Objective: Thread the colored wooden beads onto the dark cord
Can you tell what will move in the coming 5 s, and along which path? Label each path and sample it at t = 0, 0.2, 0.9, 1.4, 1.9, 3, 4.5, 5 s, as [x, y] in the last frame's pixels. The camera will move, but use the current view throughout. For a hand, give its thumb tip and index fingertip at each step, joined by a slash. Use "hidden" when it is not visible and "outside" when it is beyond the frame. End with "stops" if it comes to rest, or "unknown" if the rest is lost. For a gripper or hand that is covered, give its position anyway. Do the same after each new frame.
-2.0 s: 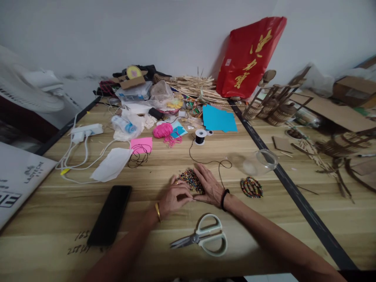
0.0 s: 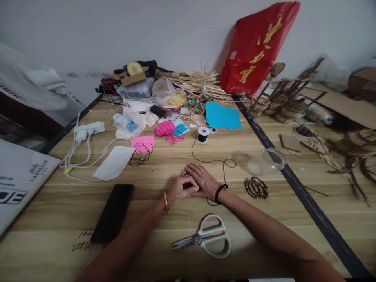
dark cord: [225, 165] [225, 165] [225, 165] [226, 165] [224, 168] [229, 184] [236, 173] [241, 174]
left hand: [200, 189]/[197, 191] [200, 189]/[197, 191] [194, 184]/[190, 186] [201, 196]/[197, 197] [200, 205]/[198, 206] [192, 208]/[189, 210] [190, 201]/[188, 203] [194, 199]/[193, 201]
right hand: [187, 196]/[186, 169] [187, 195]/[186, 170] [197, 190]/[193, 165] [210, 186]/[203, 181] [217, 203]/[214, 204] [238, 196]/[239, 201] [236, 180]/[236, 177] [193, 205]/[195, 200]

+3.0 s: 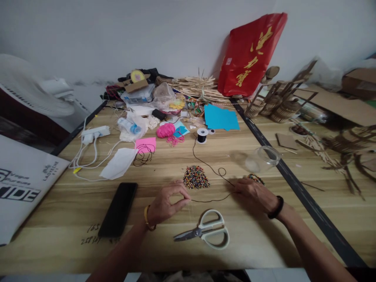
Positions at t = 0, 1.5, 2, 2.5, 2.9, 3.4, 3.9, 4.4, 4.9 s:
dark cord: [226, 179] [233, 169] stops
left hand: [191, 200]/[189, 202] [191, 196]/[189, 198] [194, 193]/[193, 196] [197, 190]/[197, 192] [197, 192]/[195, 193] stops
right hand: [236, 192]/[238, 197] [234, 176]/[234, 174] [193, 198]/[195, 195] [199, 191]/[200, 194] [199, 194]/[200, 197] stops

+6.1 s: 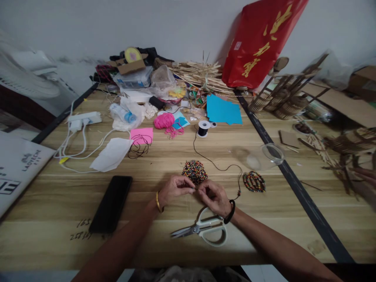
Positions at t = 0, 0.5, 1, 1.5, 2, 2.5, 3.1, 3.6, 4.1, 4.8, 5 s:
right hand: [200, 191]/[201, 194] [200, 191]/[201, 194] [198, 193]/[199, 195] [199, 192]/[198, 193] [198, 192]/[197, 193] [200, 190]/[200, 192] [199, 189]/[198, 191] [201, 187]/[201, 190] [202, 190]/[201, 192] [205, 187]/[205, 190] [212, 176]/[213, 180]

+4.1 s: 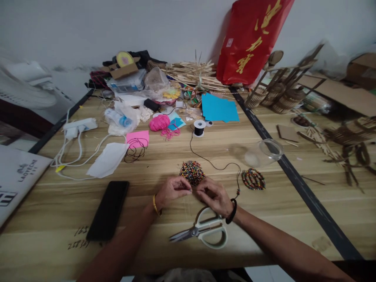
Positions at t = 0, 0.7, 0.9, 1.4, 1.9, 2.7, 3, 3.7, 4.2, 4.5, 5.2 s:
left hand: [193, 195]/[189, 190] [193, 195]/[190, 193] [194, 199]/[191, 197] [195, 203]/[194, 201] [195, 200]/[194, 198] [194, 197]/[191, 194] stops
right hand: [198, 192]/[197, 194] [201, 188]/[202, 192] [209, 177]/[209, 181] [208, 173]/[209, 176] [204, 174]/[204, 178] [198, 197]/[197, 199] stops

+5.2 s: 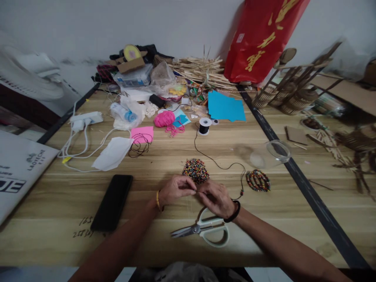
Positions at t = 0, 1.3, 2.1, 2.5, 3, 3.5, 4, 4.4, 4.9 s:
left hand: [198, 194]/[195, 191] [197, 195]/[195, 191] [198, 195]/[194, 195] [196, 194]/[192, 193] [188, 190]/[185, 189] [195, 196]/[192, 194] [195, 195]/[194, 187] [196, 191]/[193, 192] [195, 195]/[190, 195]
right hand: [200, 194]/[198, 195] [198, 196]/[197, 196] [198, 198]/[198, 198] [196, 203]/[198, 197] [208, 198]/[206, 200] [197, 198]/[198, 191] [196, 191]/[198, 193] [195, 196]/[196, 196] [226, 208]/[224, 200]

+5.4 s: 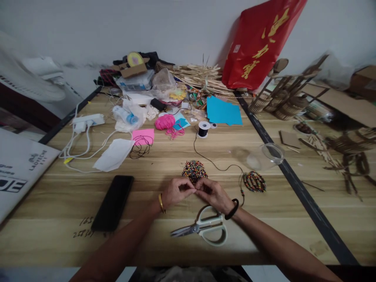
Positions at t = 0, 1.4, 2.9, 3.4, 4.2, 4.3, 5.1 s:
left hand: [197, 190]/[194, 192] [196, 189]/[194, 191] [182, 179]/[184, 181] [181, 176]/[183, 178] [191, 186]/[188, 183] [194, 189]/[192, 186] [196, 190]/[194, 188]
right hand: [195, 192]/[197, 192] [197, 191]/[196, 193] [194, 197]/[194, 199] [194, 197]/[194, 199] [201, 189]/[201, 192] stops

